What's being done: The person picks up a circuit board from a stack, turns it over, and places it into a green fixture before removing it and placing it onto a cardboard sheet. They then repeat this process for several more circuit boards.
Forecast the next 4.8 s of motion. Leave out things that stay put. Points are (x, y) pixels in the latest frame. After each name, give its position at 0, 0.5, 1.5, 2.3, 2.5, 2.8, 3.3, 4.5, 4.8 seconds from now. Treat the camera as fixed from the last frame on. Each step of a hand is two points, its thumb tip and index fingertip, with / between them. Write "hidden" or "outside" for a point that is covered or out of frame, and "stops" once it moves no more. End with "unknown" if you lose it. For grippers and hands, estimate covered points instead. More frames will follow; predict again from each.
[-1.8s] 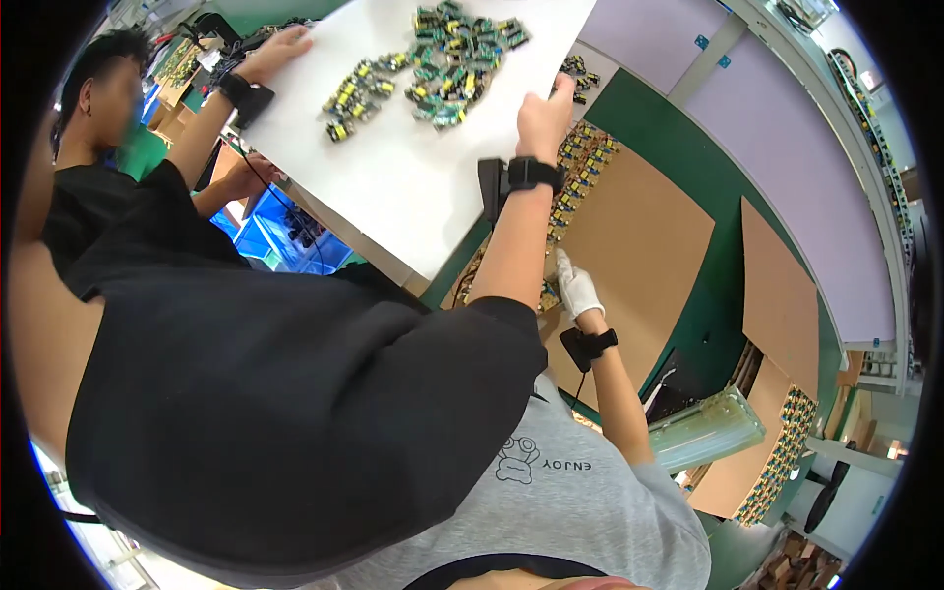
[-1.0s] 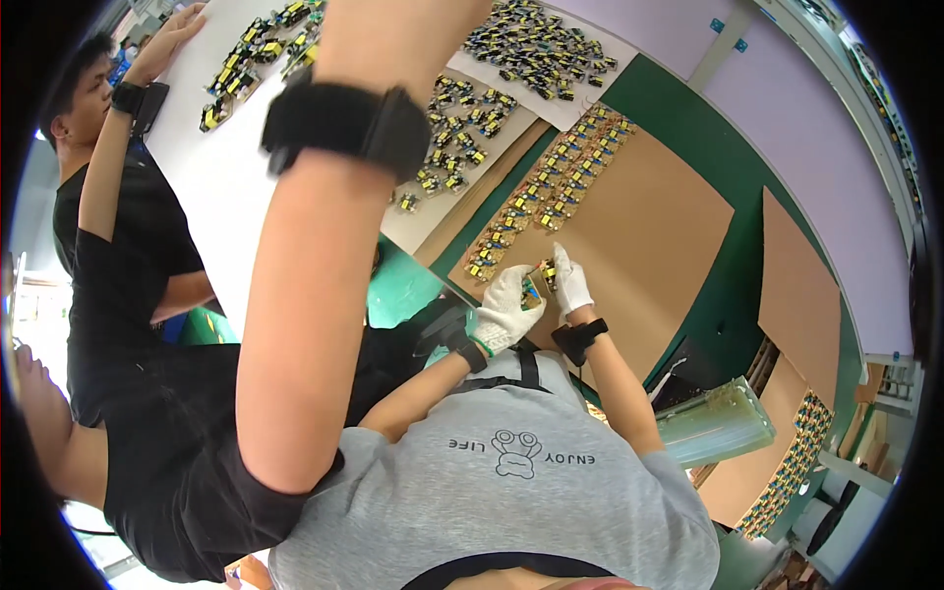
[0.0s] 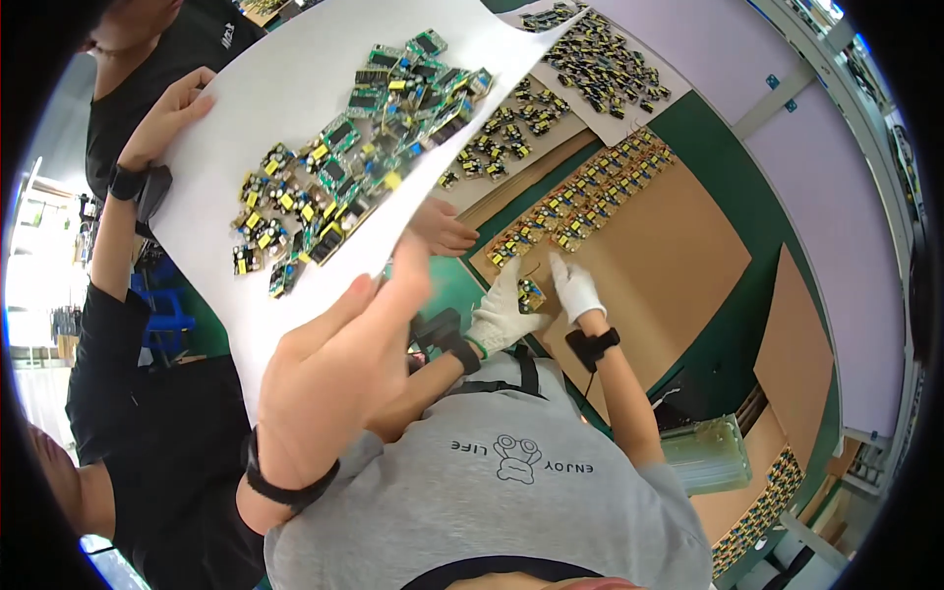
small yellow circuit board: hidden hidden hidden (574, 285) (554, 275) (548, 254) (599, 190) stops
small yellow circuit board: (531, 295) (554, 298) (564, 297) (536, 278) (531, 273) (532, 267) (543, 247) (577, 198) (577, 198)
left hand: (538, 314)/(513, 260) (540, 297)/(539, 241) (562, 291)/(560, 259) (541, 294)/(534, 252) (538, 281)/(523, 242) (531, 278)/(523, 254) (545, 260)/(535, 236) (605, 218)/(601, 204) (618, 242)/(608, 244)
right hand: (548, 261)/(559, 270) (572, 256)/(551, 276) (571, 255)/(567, 273) (562, 286)/(581, 268) (554, 280)/(562, 256) (546, 256)/(557, 234) (562, 261)/(576, 252) (626, 261)/(628, 266) (664, 299)/(661, 310)

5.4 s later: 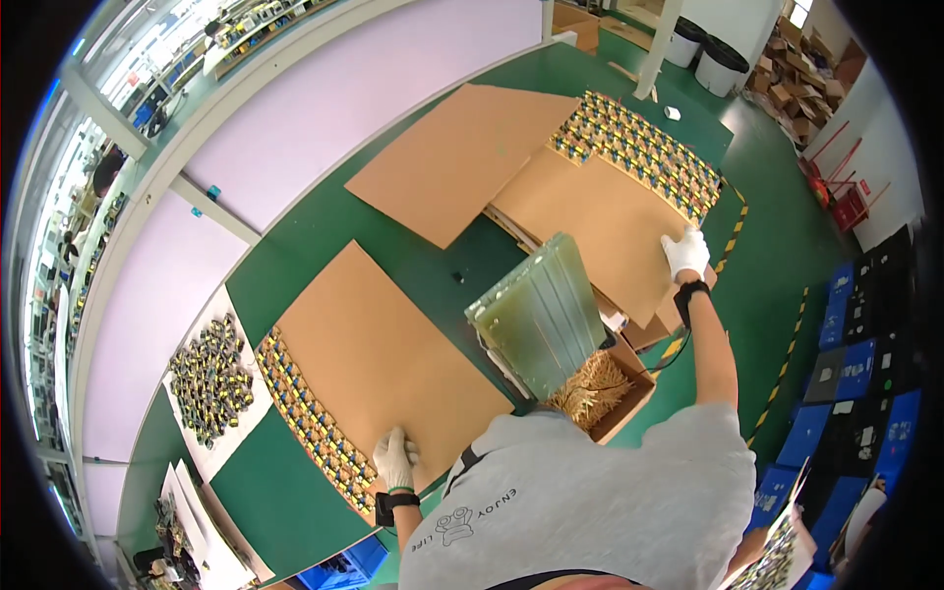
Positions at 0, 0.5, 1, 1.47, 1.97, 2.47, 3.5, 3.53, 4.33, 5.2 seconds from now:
yellow circuit board strip: (696, 209) (681, 210) (660, 233) (572, 327) (585, 304) (578, 304) (589, 301) (589, 295) (508, 350) (390, 479)
left hand: (397, 429)/(405, 437) (390, 434)/(397, 440) (391, 433)/(400, 440) (390, 429)/(398, 430) (396, 426)/(402, 425) (398, 424)/(405, 423) (408, 430)/(410, 422) (408, 430)/(410, 422) (411, 432)/(412, 419) (381, 483)/(377, 465)
right hand: (664, 237)/(686, 231) (655, 208)/(680, 211) (648, 222)/(654, 227) (561, 334)/(581, 323) (573, 307)/(590, 294) (574, 301)/(591, 286) (579, 293)/(603, 289) (582, 290)/(605, 288) (520, 338)/(511, 319) (389, 417)/(398, 424)

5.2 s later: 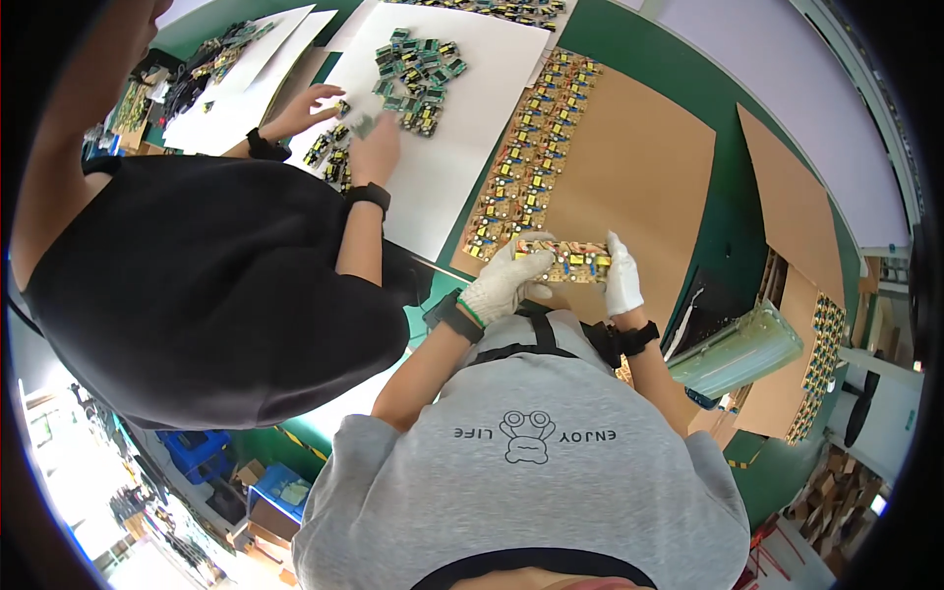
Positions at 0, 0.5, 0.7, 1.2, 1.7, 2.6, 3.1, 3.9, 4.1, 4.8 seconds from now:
yellow circuit board strip: (563, 261) (478, 258) (468, 264) (461, 270) (532, 255) (547, 237) (543, 243) (539, 237) (546, 236) (549, 241)
small yellow circuit board: hidden (587, 251) (549, 272) (511, 263) hidden hidden hidden hidden hidden hidden
small yellow circuit board: hidden hidden hidden hidden hidden (605, 221) (632, 229) (651, 71) (619, 73) (608, 76)
left hand: (544, 252)/(548, 239) (458, 256)/(465, 243) (450, 265)/(456, 251) (442, 272)/(446, 257) (515, 248)/(518, 235) (535, 205)/(542, 210) (535, 216)/(546, 217) (529, 214)/(534, 217) (537, 214)/(547, 217) (543, 216)/(551, 223)
right hand: (612, 233)/(594, 245) (578, 260)/(601, 244) (547, 286)/(560, 261) (506, 277)/(529, 273) (564, 204)/(540, 233) (597, 188)/(585, 209) (621, 233)/(634, 228) (644, 88)/(648, 74) (616, 93)/(619, 77) (604, 92)/(606, 72)

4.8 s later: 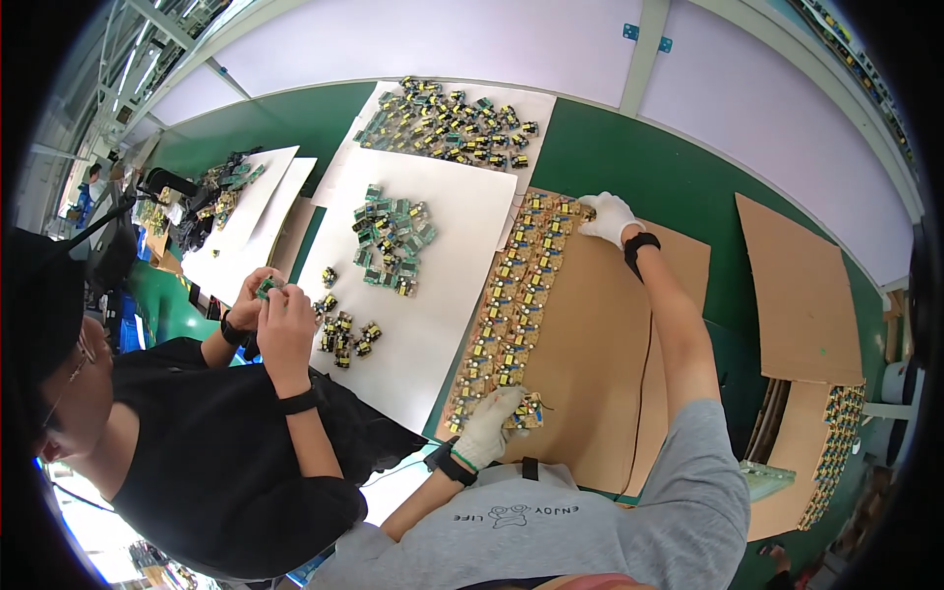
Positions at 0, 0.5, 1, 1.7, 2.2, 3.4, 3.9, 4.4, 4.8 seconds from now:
yellow circuit board strip: (522, 413) (527, 408) (534, 382) (543, 399) (554, 410) (561, 398) (557, 372) (587, 297) (579, 253)
small yellow circuit board: hidden hidden hidden hidden (623, 338) (586, 233) stops
left hand: (513, 393)/(526, 392) (519, 392)/(531, 389) (504, 344)/(530, 344) (509, 356)/(540, 364) (553, 375)/(557, 384) (536, 368)/(566, 381) (531, 372)/(563, 380) (528, 368)/(567, 385) (528, 370)/(566, 389)
right hand: (585, 227)/(586, 199) (585, 229)/(590, 187) (551, 328)/(538, 352) (558, 343)/(552, 364) (609, 336)/(636, 319) (568, 354)/(597, 353) (572, 375)/(575, 354) (586, 318)/(599, 294) (576, 264)/(594, 242)

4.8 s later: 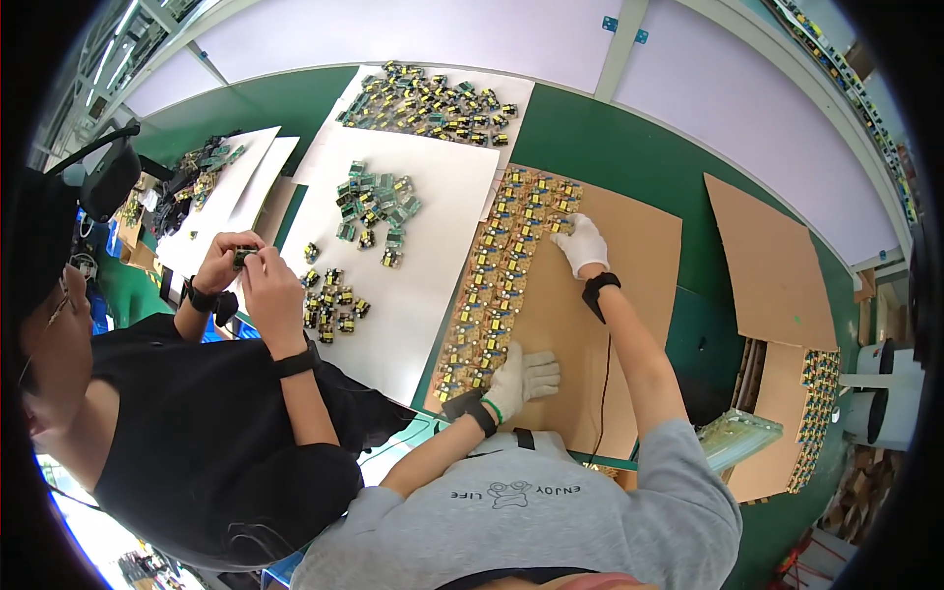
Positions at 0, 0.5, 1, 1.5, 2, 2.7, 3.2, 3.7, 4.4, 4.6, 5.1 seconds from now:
yellow circuit board strip: hidden hidden hidden hidden (815, 375) (804, 364) (787, 383) (775, 416) (710, 467) (725, 461) (733, 457)
left hand: (514, 339)/(551, 359) (520, 339)/(553, 356) (524, 331)/(553, 347) (534, 347)/(542, 347) (537, 348)/(534, 353) (538, 354)/(528, 365) (533, 349)/(538, 352) (534, 345)/(536, 346) (537, 350)/(535, 359) (541, 357)/(537, 365) (538, 383)/(539, 380)
right hand: (557, 237)/(574, 218) (561, 231)/(576, 222) (570, 315)/(588, 309) (588, 440)/(598, 440) (703, 490)/(704, 490) (797, 366)/(799, 370) (781, 384)/(789, 383) (765, 414)/(769, 405) (689, 456)/(701, 458) (706, 449)/(718, 453) (714, 439)/(721, 450)

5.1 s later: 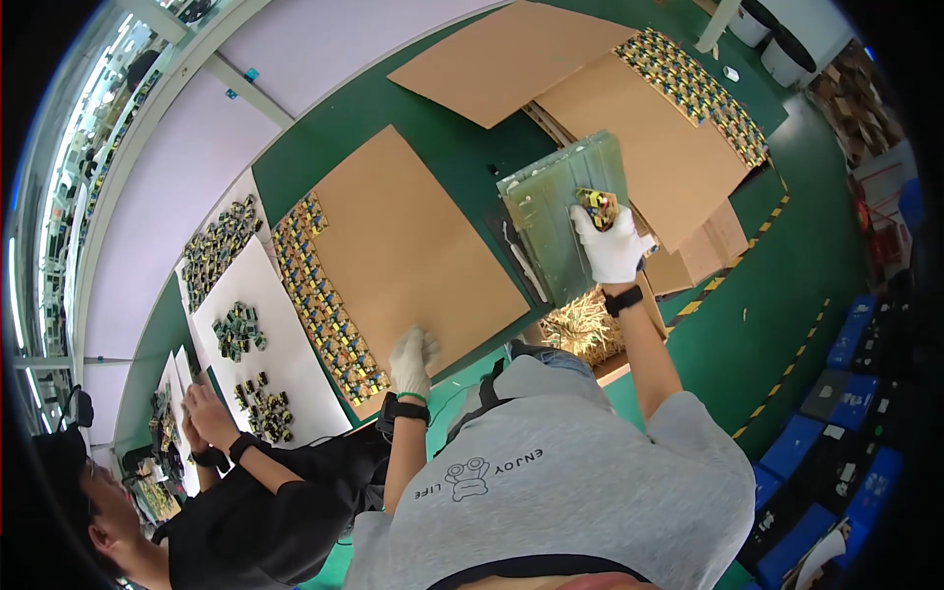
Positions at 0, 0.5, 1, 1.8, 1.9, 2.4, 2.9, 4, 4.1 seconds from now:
yellow circuit board strip: (597, 206) (596, 227) (519, 307) (610, 234) (603, 227) (607, 225) (456, 274) (397, 332) (395, 332)
left hand: (413, 331)/(420, 327) (414, 329)/(424, 327) (514, 344)/(509, 322) (479, 352)/(445, 328) (471, 345)/(441, 323) (459, 320)/(444, 315) (490, 302)/(452, 273) (427, 340)/(410, 326) (426, 340)/(410, 325)
right hand: (576, 214)/(606, 212) (578, 208)/(601, 218) (542, 295)/(549, 270) (611, 239)/(622, 241) (606, 233)/(617, 234) (620, 225)/(621, 225) (490, 263)/(487, 267) (374, 266)/(371, 243) (376, 262)/(366, 243)

